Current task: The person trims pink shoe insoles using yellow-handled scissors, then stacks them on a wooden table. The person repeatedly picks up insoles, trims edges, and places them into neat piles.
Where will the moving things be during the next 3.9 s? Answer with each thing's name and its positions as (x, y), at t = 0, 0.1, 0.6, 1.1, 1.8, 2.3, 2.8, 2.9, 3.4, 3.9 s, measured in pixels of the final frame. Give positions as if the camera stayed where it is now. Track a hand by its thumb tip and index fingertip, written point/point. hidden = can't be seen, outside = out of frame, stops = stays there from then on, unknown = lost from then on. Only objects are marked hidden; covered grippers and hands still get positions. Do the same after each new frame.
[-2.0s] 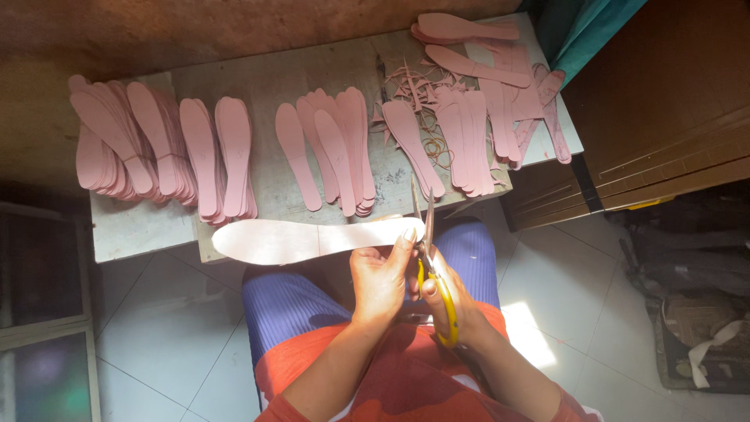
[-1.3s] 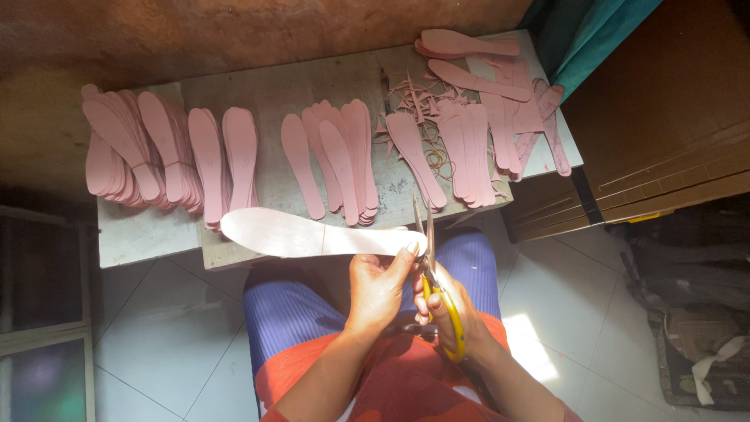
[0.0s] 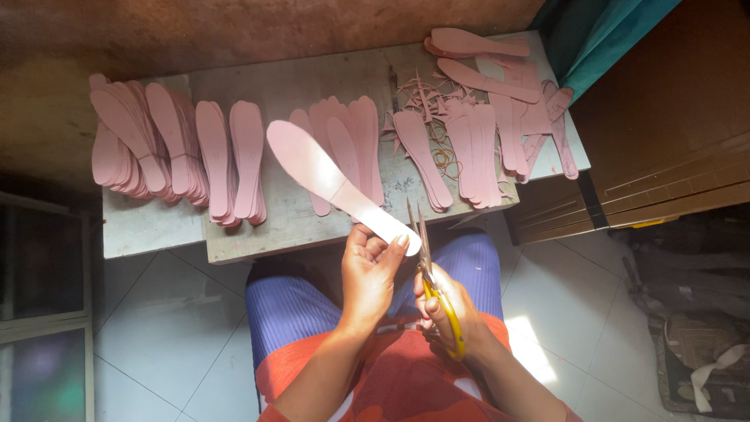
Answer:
yellow-handled scissors: (429, 279) (429, 278) (430, 278) (428, 279) (424, 284) (410, 277) (417, 264) (433, 248) (484, 231) (423, 279)
pink insole with a line across it: (342, 189) (342, 191) (343, 189) (349, 179) (354, 174) (335, 165) (359, 180) (375, 188) (382, 231) (362, 210)
left hand: (403, 238)/(389, 222) (404, 240)/(391, 225) (406, 243)/(393, 229) (403, 243)/(394, 231) (397, 244)/(391, 233) (357, 220)/(363, 213) (368, 235)/(373, 225) (376, 242)/(381, 230) (327, 213)/(287, 191) (377, 238)/(367, 208)
right hand: (428, 300)/(419, 292) (429, 304)/(414, 289) (431, 305)/(415, 287) (436, 302)/(410, 291) (419, 300)/(421, 301) (402, 287)/(409, 298) (409, 271)/(412, 283) (422, 253)/(421, 262) (445, 251)/(464, 238) (419, 297)/(409, 283)

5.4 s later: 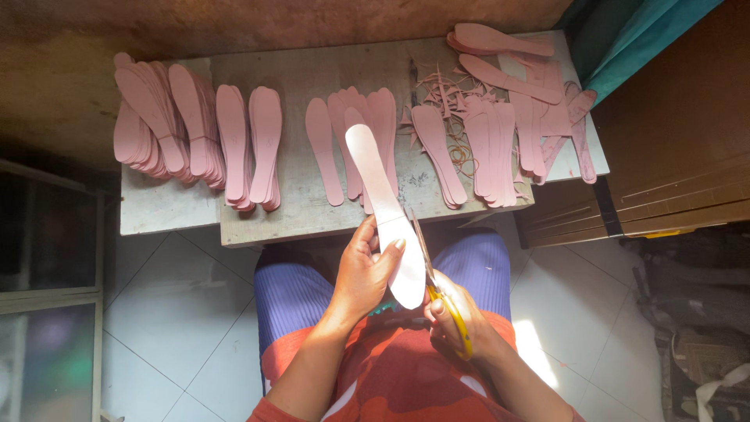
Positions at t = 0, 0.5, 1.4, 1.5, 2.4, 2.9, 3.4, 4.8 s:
yellow-handled scissors: (434, 288) (433, 284) (469, 250) (471, 264) (414, 287) (418, 291) (427, 299) (424, 296)
pink insole with a line across it: (388, 216) (386, 215) (395, 229) (355, 264) (361, 287) (363, 291) (355, 297) (337, 298)
left hand: (401, 243)/(396, 215) (400, 243)/(394, 213) (412, 258)/(389, 246) (432, 282)/(417, 241) (390, 262)/(389, 263) (395, 265)/(393, 264) (390, 271)/(385, 270) (386, 274)/(381, 265)
right hand: (438, 305)/(418, 295) (425, 287)/(411, 290) (444, 272)/(458, 254) (443, 280)/(454, 260) (412, 307)/(406, 306) (417, 308)/(417, 312) (417, 310)/(421, 316) (416, 307)/(417, 311)

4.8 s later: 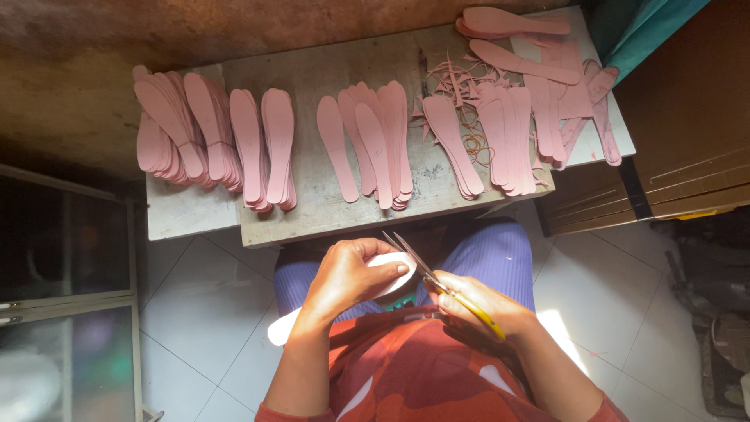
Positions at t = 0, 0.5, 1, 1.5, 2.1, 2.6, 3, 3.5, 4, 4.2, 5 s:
yellow-handled scissors: (443, 288) (443, 290) (442, 292) (442, 294) (446, 265) (426, 273) (470, 228) (507, 232) (419, 269) (419, 270) (423, 273)
pink insole with a line across it: (356, 293) (356, 295) (356, 296) (354, 298) (361, 284) (370, 281) (404, 289) (385, 220) (323, 207) (320, 210) (326, 213)
left hand: (404, 268)/(398, 259) (403, 272)/(400, 263) (403, 272)/(400, 266) (400, 273)/(395, 267) (371, 224)/(363, 204) (362, 217)/(348, 206) (420, 250)/(401, 217) (438, 248)/(432, 254) (374, 225)/(375, 219) (374, 226)/(374, 220) (380, 227)/(379, 221)
right hand: (436, 299)/(437, 304) (437, 305)/(434, 305) (432, 304)/(437, 310) (433, 302)/(435, 312) (446, 265)/(450, 289) (427, 278)/(431, 298) (435, 249)/(451, 238) (459, 238)/(470, 235) (418, 280)/(406, 280) (414, 282)/(407, 282) (416, 280)/(419, 289)

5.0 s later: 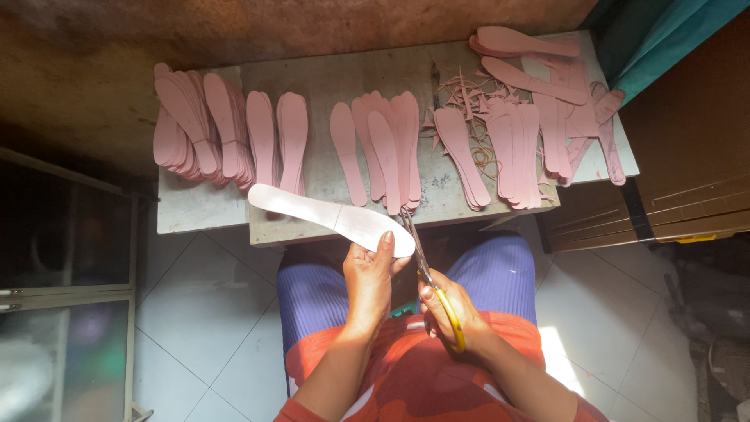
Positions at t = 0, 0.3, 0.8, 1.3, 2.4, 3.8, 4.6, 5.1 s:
yellow-handled scissors: (429, 281) (430, 281) (462, 251) (488, 260) (549, 213) (579, 145) stops
pink insole with a line across it: (335, 217) (337, 215) (402, 218) (399, 293) (341, 159) stops
left hand: (387, 234)/(386, 228) (389, 237)/(389, 230) (427, 267)/(428, 261) (401, 295)/(396, 275) (353, 190)/(328, 170) (379, 194)/(368, 179) (396, 187)/(377, 161) (402, 189)/(383, 164)
right hand: (420, 288)/(422, 298) (422, 286)/(423, 299) (437, 266)/(450, 267) (466, 291)/(477, 275) (529, 226)/(553, 232) (396, 218)/(393, 208) (420, 206)/(423, 187) (413, 210)/(416, 191)

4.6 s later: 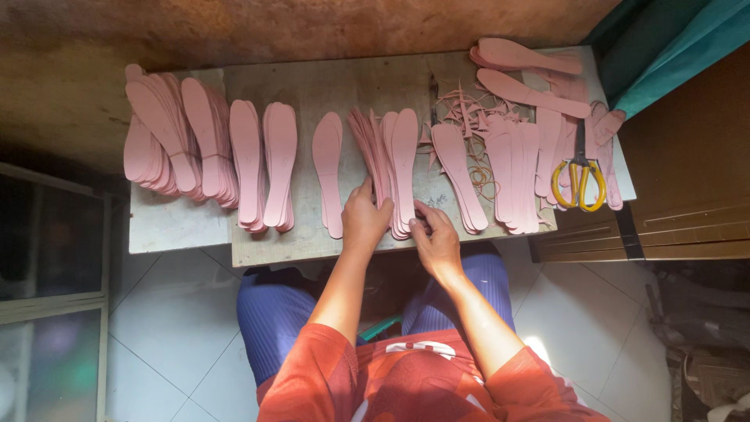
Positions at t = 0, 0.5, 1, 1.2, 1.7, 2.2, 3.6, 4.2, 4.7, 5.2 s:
stack of pink insoles: (389, 171) (390, 170) (385, 173) (388, 168) (397, 167) (379, 173) (407, 210) (382, 200) (386, 207) (401, 192)
left hand: (389, 200)/(368, 172) (395, 202)/(375, 175) (376, 191)/(353, 170) (388, 196)/(365, 164) (426, 223)/(370, 182) (364, 196)/(384, 187) (412, 263)/(380, 158) (404, 193)/(382, 171) (379, 176)/(374, 168) (395, 184)/(372, 155)
right hand: (413, 221)/(417, 201) (406, 225)/(410, 204) (421, 216)/(410, 201) (422, 208)/(411, 196) (390, 195)/(418, 187) (378, 199)/(408, 178) (390, 216)/(399, 191) (383, 211)/(395, 188) (390, 228)/(408, 199) (415, 223)/(432, 203)

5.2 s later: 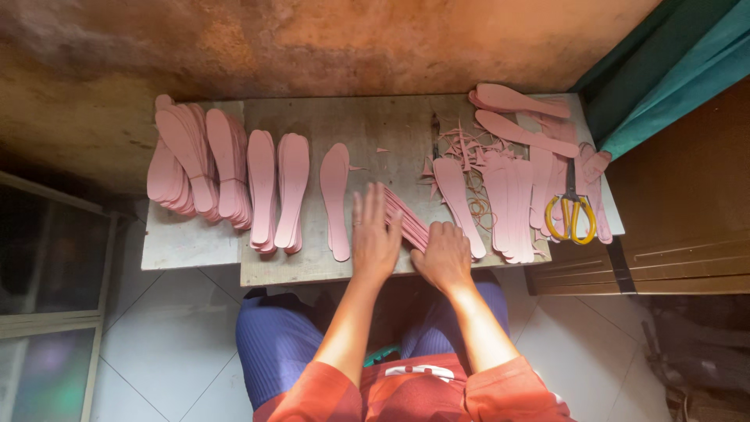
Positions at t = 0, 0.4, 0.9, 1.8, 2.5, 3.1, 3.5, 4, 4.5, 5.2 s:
pink insole with a line across it: (335, 202) (335, 202) (337, 197) (335, 204) (374, 224) (393, 232) (391, 234) (389, 232) hidden hidden
stack of pink insoles: (405, 220) (407, 211) (377, 199) (379, 196) (423, 221) (413, 226) (412, 226) (413, 227) (407, 228) (383, 240)
left hand: (398, 213)/(377, 186) (399, 228)/(381, 200) (347, 236)/(323, 217) (340, 236)/(331, 232) (378, 264)/(369, 248) (402, 267)/(394, 259) (397, 267)/(391, 259) (395, 266)/(388, 256) (393, 271)/(391, 256) (409, 247)/(388, 224)
right hand: (416, 250)/(432, 232) (411, 240)/(432, 215) (369, 211)/(393, 197) (380, 222)/(394, 211) (416, 234)/(403, 234) (405, 242)/(402, 246) (403, 244)/(402, 242) (409, 242)/(405, 242) (392, 249)/(396, 243) (382, 240)/(384, 230)

